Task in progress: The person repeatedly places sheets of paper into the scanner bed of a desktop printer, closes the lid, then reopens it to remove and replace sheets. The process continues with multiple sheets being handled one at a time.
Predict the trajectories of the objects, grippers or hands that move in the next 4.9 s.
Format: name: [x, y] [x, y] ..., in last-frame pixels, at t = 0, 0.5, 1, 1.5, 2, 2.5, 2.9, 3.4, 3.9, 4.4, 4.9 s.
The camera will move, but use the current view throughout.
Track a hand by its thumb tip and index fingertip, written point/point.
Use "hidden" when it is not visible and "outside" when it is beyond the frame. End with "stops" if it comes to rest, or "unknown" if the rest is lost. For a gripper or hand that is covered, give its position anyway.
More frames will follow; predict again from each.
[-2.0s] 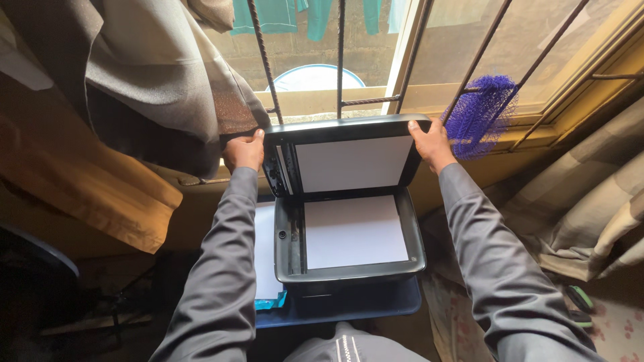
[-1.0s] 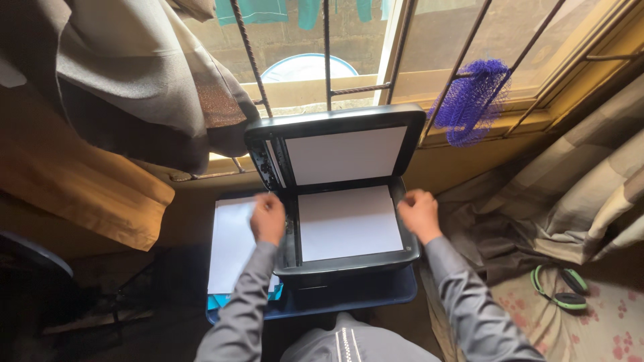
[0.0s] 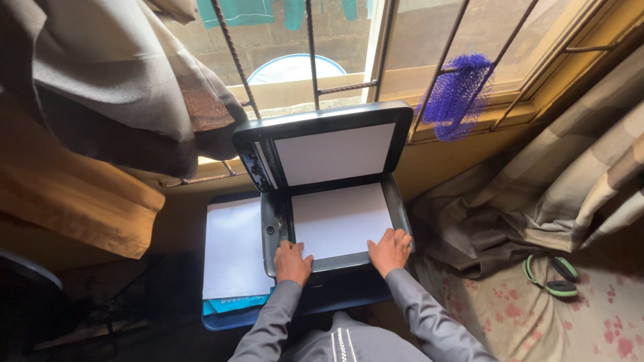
white paper sheet: [341, 220] [339, 217] [337, 219] [345, 218] [352, 206] [336, 223] [336, 222] [345, 220] [344, 223] [340, 222] [338, 220]
left hand: [310, 257]/[302, 245] [322, 256]/[304, 242] [311, 248]/[308, 236] [317, 217]/[316, 213] [293, 207]/[291, 190] [281, 221]/[275, 212] [280, 218]/[273, 210] [295, 233]/[290, 223] [297, 234]/[294, 229] stops
right hand: [369, 243]/[387, 237] [361, 248]/[379, 240] [377, 244]/[382, 232] [378, 246]/[385, 219] [399, 209]/[395, 204] [393, 216]/[388, 214] [391, 216]/[388, 215] [392, 213]/[389, 212] [392, 219]/[394, 209] [384, 223]/[387, 209] [384, 221]/[380, 208]

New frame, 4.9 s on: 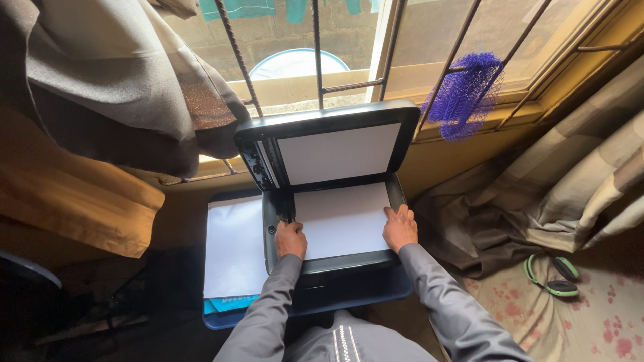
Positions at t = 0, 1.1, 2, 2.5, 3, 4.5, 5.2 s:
white paper sheet: [235, 246] [235, 246] [235, 246] [235, 246] [230, 245] [240, 263] [201, 261]
left hand: [299, 232]/[301, 227] [290, 229]/[289, 225] [256, 335]/[257, 332] [250, 342]/[251, 338] [244, 327]/[246, 323] [225, 300]/[225, 308] [174, 303]/[171, 299]
right hand: [390, 222]/[386, 209] [387, 213]/[387, 202] [239, 280]/[232, 272] [244, 289]/[237, 277] [244, 288]/[244, 287] [251, 232]/[250, 218] [231, 213]/[231, 214]

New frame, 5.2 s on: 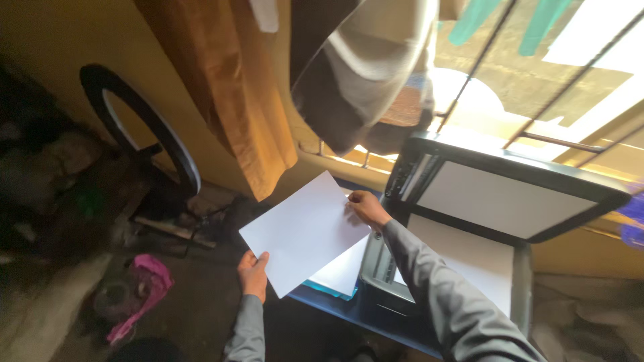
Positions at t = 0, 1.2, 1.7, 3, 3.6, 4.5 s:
white paper sheet: [305, 232] [479, 290] [466, 285] [460, 274] [462, 274] [476, 289]
left hand: [266, 254]/[264, 249] [402, 245]/[406, 244] [401, 258]/[395, 246] [402, 247]/[400, 243] [402, 246]/[402, 244] [386, 159]/[378, 152]
right hand: [348, 205]/[346, 206] [535, 315]/[528, 311] [513, 307]/[511, 297] [507, 299]/[512, 288] [506, 298]/[512, 288] [617, 232]/[611, 229]

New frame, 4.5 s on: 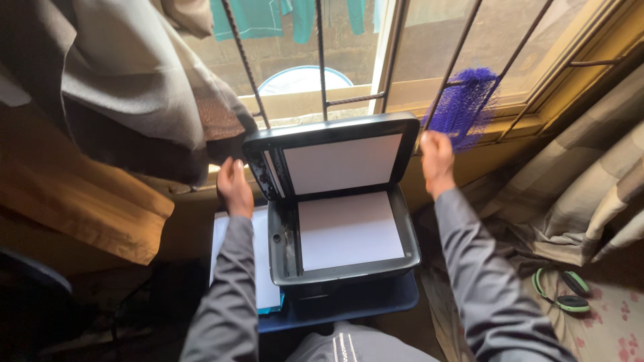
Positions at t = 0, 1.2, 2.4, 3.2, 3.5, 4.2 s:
black scanner lid: [334, 159] [345, 191] [342, 224] stops
left hand: [238, 163]/[232, 160] [262, 209]/[261, 205] [281, 280]/[268, 258] stops
right hand: [425, 138]/[424, 137] [431, 193]/[429, 181] [406, 267]/[421, 240] stops

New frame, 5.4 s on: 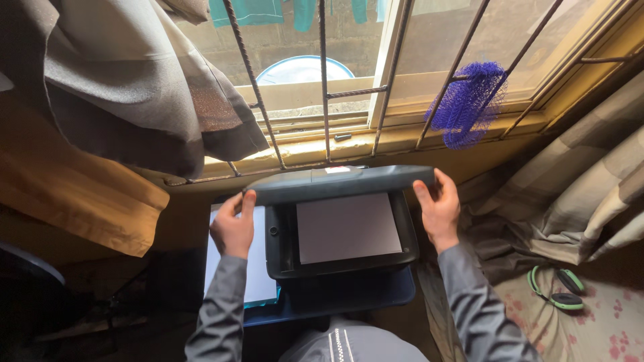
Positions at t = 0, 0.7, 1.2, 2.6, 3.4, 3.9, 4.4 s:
black scanner lid: [340, 184] [337, 154] [336, 153] [336, 147] stops
white paper sheet: [255, 256] [255, 256] [255, 256] [220, 253] [206, 250] stops
left hand: [253, 194]/[244, 194] [250, 129]/[237, 141] [249, 126]/[238, 141] [220, 264]/[208, 263] [240, 282]/[232, 309] [246, 288]/[240, 305] [242, 288]/[238, 302]
right hand: [417, 185]/[432, 170] [406, 113]/[418, 116] [403, 106]/[412, 112] [257, 225]/[252, 216] [245, 229]/[236, 206] [250, 233]/[243, 208] [246, 214]/[245, 209]

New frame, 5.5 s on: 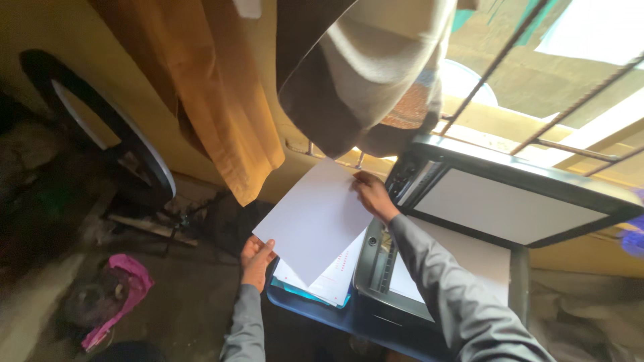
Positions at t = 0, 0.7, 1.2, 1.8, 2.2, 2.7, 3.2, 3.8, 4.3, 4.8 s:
white paper sheet: [315, 220] [416, 271] [469, 305] [471, 303] [474, 301] [477, 300] [457, 286] [447, 281] [443, 281] [440, 281]
left hand: [272, 241]/[267, 237] [361, 258]/[369, 253] [412, 270]/[418, 267] [413, 269]/[419, 267] [417, 268]/[421, 265] [418, 268]/[423, 266] [404, 265]/[400, 256] [394, 261]/[390, 252] stops
right hand: [356, 184]/[351, 180] [481, 285]/[474, 278] [536, 338]/[530, 329] [539, 334]/[532, 325] [542, 332]/[534, 325] [543, 330]/[536, 322] [516, 306]/[513, 299] [503, 304]/[506, 298] [498, 302]/[502, 297] [494, 301]/[502, 294]

